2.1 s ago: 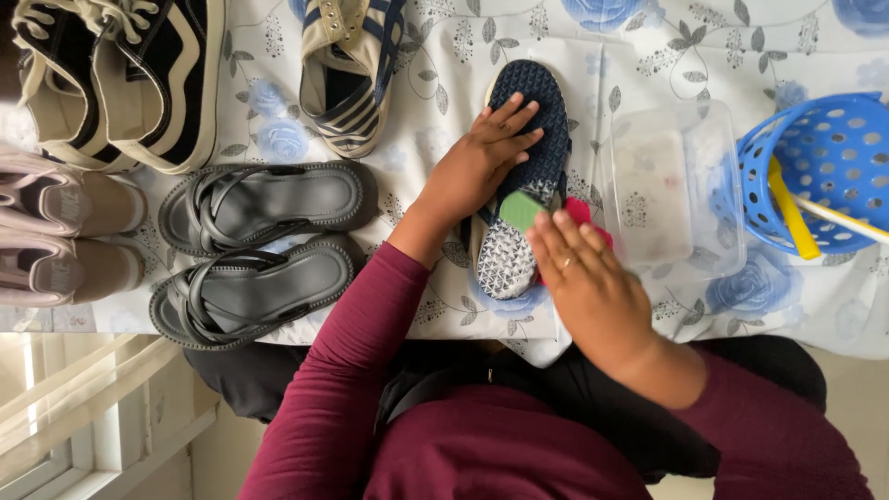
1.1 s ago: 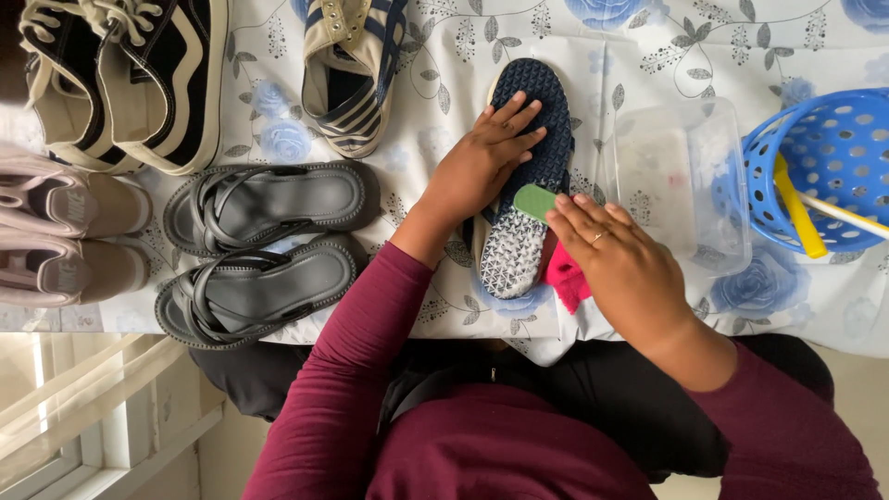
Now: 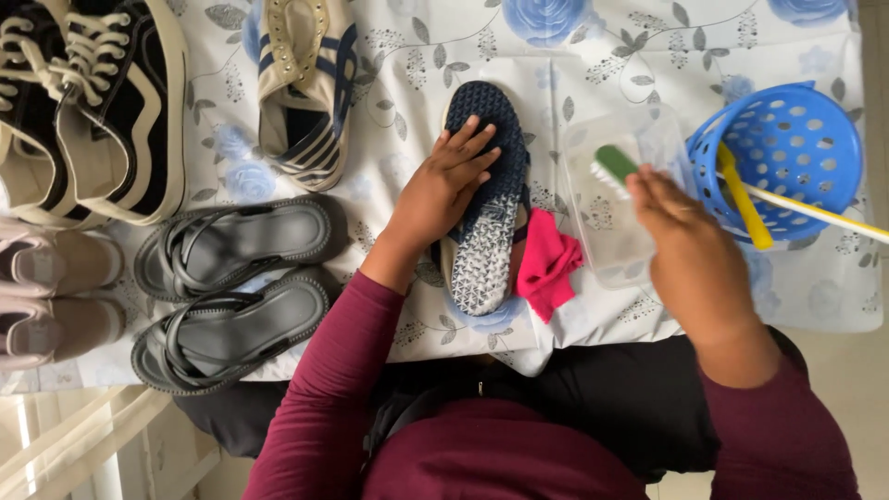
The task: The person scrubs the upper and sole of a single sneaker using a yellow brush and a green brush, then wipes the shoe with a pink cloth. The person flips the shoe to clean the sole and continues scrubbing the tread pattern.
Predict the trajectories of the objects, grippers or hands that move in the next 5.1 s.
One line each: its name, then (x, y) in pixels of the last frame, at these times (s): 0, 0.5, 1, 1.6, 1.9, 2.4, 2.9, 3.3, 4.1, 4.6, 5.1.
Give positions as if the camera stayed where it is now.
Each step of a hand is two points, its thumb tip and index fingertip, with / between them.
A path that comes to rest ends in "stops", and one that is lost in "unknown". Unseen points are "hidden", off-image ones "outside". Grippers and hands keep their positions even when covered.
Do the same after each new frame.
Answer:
green scrub brush: (615, 168) (601, 175) (603, 172) (483, 216) (477, 216) (484, 212) (473, 212) (473, 215) (482, 206) (480, 206) (473, 214)
left hand: (486, 176)/(500, 151) (487, 174)/(501, 151) (484, 176)/(500, 151) (477, 163)/(485, 136) stops
right hand: (684, 241)/(631, 178) (636, 219)/(613, 182) (668, 246)/(624, 179) (550, 237)/(501, 219) (536, 246)/(496, 223) (549, 234)/(509, 216) (535, 237)/(494, 222) (538, 235)/(494, 220) (540, 230)/(505, 209) (539, 230)/(501, 211) (532, 237)/(493, 220)

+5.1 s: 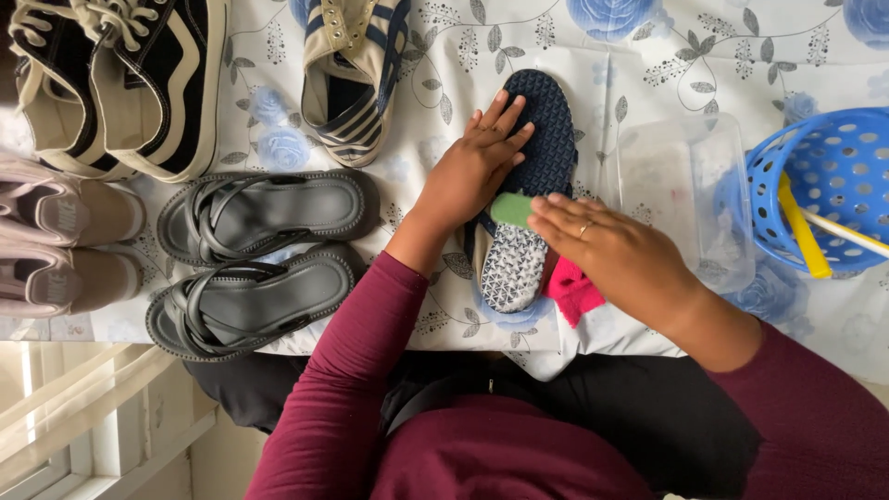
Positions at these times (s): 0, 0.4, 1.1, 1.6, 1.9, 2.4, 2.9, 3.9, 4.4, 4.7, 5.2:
green scrub brush: (514, 210) (528, 200) (563, 167) (533, 237) (540, 189) (543, 222) (556, 206) (568, 184) (558, 190) (555, 208) (545, 233)
right hand: (573, 241)/(534, 218) (590, 232)/(551, 209) (625, 209)/(579, 177) (584, 283)/(552, 250) (594, 237)/(557, 202) (631, 263)/(567, 227) (609, 253)/(574, 217) (599, 241)/(576, 206) (596, 245)/(571, 211) (607, 260)/(576, 225) (608, 289)/(574, 254)

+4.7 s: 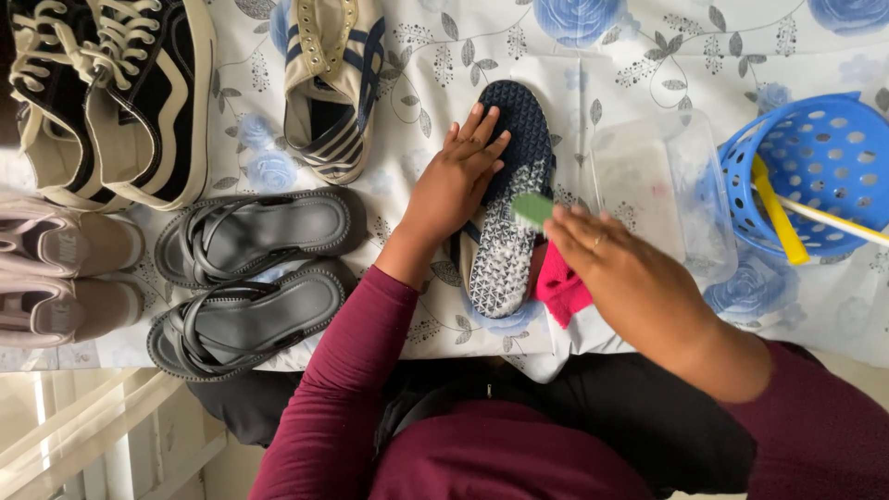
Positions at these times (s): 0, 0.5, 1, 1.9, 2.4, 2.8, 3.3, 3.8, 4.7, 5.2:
green scrub brush: (533, 210) (525, 235) (523, 231) (509, 174) (509, 186) (510, 189) (522, 171) (510, 188) stops
left hand: (502, 162)/(512, 131) (501, 163)/(511, 133) (500, 162)/(511, 132) (486, 155)/(501, 134) (482, 153)/(502, 134) (484, 154)/(502, 134) stops
right hand: (587, 257)/(555, 225) (590, 286)/(554, 253) (575, 288)/(539, 251) (559, 224)/(522, 192) (551, 237)/(521, 208) (555, 241)/(524, 210) (562, 221)/(536, 191) (558, 233)/(524, 204) (550, 236)/(513, 209) (563, 233)/(527, 207)

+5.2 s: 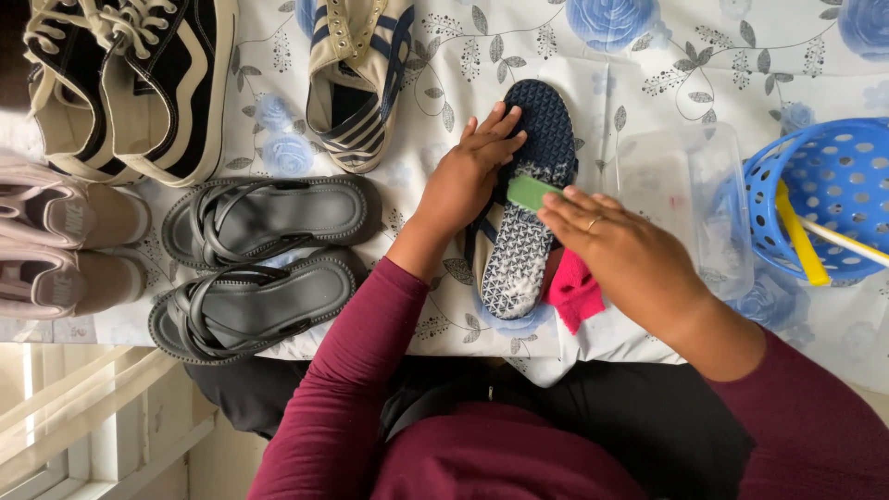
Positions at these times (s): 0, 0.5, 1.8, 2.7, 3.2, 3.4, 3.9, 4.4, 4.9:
green scrub brush: (531, 193) (532, 181) (667, 176) (551, 153) (559, 159) (575, 146) (558, 167) (540, 172) (536, 155)
beige sneaker with navy tread sole: (524, 200) (524, 201) (530, 201) (526, 202) (524, 202) (525, 203) (525, 223) stops
left hand: (512, 157)/(528, 133) (512, 157)/(528, 135) (503, 160)/(529, 136) (505, 150)/(521, 118) (524, 116)/(537, 83) (523, 108)/(536, 85) (515, 137)/(527, 111) (511, 150)/(523, 117) (512, 150)/(523, 118)
right hand: (583, 240)/(549, 212) (578, 231)/(545, 200) (732, 255)/(680, 184) (611, 214)/(570, 160) (610, 215)/(575, 177) (635, 213)/(594, 165) (617, 230)/(576, 186) (585, 229)/(552, 190) (573, 202)/(549, 168)

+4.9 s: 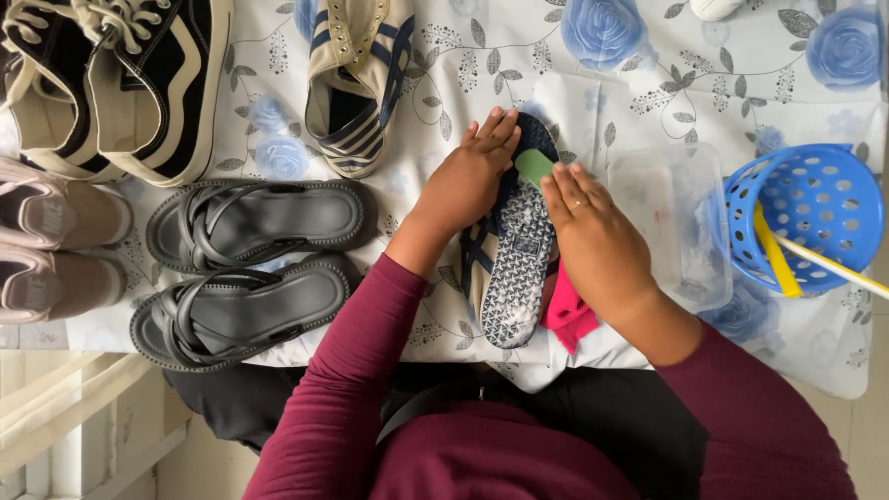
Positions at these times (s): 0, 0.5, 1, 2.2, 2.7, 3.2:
green scrub brush: (535, 168) (544, 199) (556, 201) (546, 167) (535, 216) (527, 203)
right hand: (569, 215)/(547, 181) (589, 251)/(561, 213) (597, 254)/(572, 215) (574, 218)/(558, 179) (576, 267)/(548, 228) (568, 258)/(538, 221)

